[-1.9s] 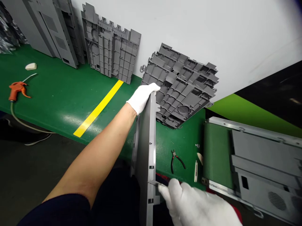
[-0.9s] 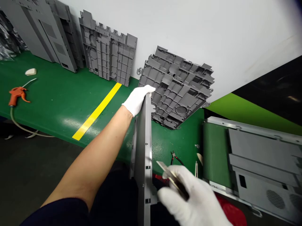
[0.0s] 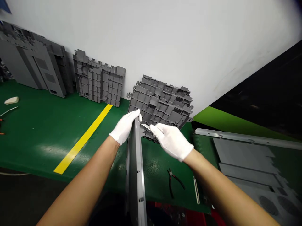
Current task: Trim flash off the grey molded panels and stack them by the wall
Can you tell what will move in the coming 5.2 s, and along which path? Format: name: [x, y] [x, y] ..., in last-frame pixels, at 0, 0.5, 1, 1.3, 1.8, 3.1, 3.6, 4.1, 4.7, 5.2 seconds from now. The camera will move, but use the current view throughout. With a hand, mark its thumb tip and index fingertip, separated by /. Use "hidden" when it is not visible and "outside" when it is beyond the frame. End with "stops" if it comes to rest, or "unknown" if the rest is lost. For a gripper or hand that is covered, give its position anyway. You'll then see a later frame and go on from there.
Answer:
grey molded panel: [136, 173] [135, 173] [137, 174] [138, 175] [138, 176] hidden hidden [132, 164] [120, 186] [116, 192]
silver utility knife: [148, 127] [140, 124] [142, 125] [142, 125] [142, 130] [171, 200] [194, 177] [153, 151] [146, 197] outside
right hand: [153, 126]/[157, 139] [142, 124]/[151, 128] [144, 125]/[155, 129] [145, 126]/[155, 129] [144, 130]/[156, 134] [175, 206]/[171, 207] [196, 178]/[188, 184] [148, 161]/[163, 168] [152, 206]/[154, 217] outside

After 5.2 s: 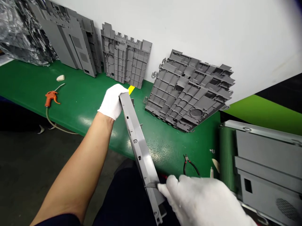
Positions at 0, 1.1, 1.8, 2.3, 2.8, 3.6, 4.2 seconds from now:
grey molded panel: [142, 157] [139, 157] [140, 157] [139, 149] [131, 140] [130, 143] [130, 145]
silver utility knife: [156, 186] hidden hidden [158, 137] [122, 97] [119, 98] [120, 99]
left hand: [128, 91]/[121, 93] [126, 93]/[119, 95] [126, 92]/[119, 94] [128, 87]/[120, 93] [118, 82]/[115, 94] [116, 84]/[113, 95] [116, 84]/[113, 96]

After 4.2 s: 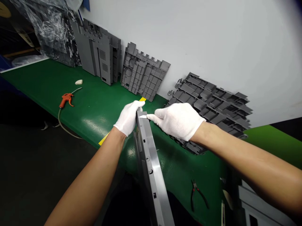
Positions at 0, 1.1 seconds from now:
silver utility knife: [145, 117] [146, 124]

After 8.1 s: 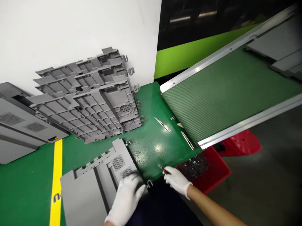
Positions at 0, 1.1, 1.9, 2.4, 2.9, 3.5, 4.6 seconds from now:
grey molded panel: hidden [118, 180] [115, 184] [113, 182] [113, 184] [118, 184] [119, 187]
red and black cutting pliers: [164, 169] [158, 190] [157, 185] [157, 184] [156, 184] [168, 185] [135, 154]
right hand: [166, 177]/[163, 175] [164, 199]/[161, 195] [163, 188]/[163, 189] [163, 190]/[162, 188] [161, 187]/[161, 189] [167, 188]/[169, 192] [133, 153]/[137, 161]

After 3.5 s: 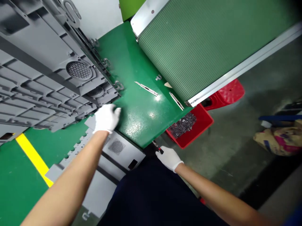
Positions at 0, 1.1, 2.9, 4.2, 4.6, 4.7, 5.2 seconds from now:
red and black cutting pliers: [158, 148] [118, 130] [115, 126] [152, 128] [150, 140] [148, 144] [144, 146]
left hand: [126, 111]/[122, 110] [118, 120]/[113, 124] [115, 116]/[112, 120] unknown
right hand: [157, 151]/[160, 154] [113, 131]/[123, 136] [114, 127]/[125, 132] [153, 128]/[155, 139] [150, 139]/[157, 147] [148, 144]/[156, 150] [145, 147]/[152, 150]

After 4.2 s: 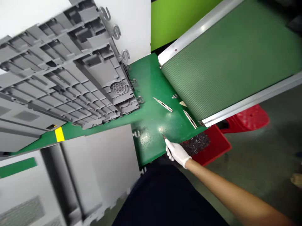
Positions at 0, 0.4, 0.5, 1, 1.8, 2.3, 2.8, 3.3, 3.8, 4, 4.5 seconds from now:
grey molded panel: hidden [113, 169] [114, 169] [113, 162] [115, 163] [115, 162] [114, 162] [115, 163] [123, 161] [121, 162] [121, 164]
red and black cutting pliers: [166, 140] [162, 151] [159, 155] [155, 156] [156, 152] [155, 152] [156, 152] [154, 151] [168, 153] [163, 151] [136, 137]
right hand: [166, 139]/[167, 151] [162, 150]/[168, 160] [160, 155]/[167, 162] [156, 157]/[162, 162] [155, 155]/[161, 159] [153, 155]/[160, 158] [154, 153]/[160, 156] [153, 154]/[159, 158] [168, 155]/[169, 164] [165, 153]/[165, 160] [137, 137]/[141, 145]

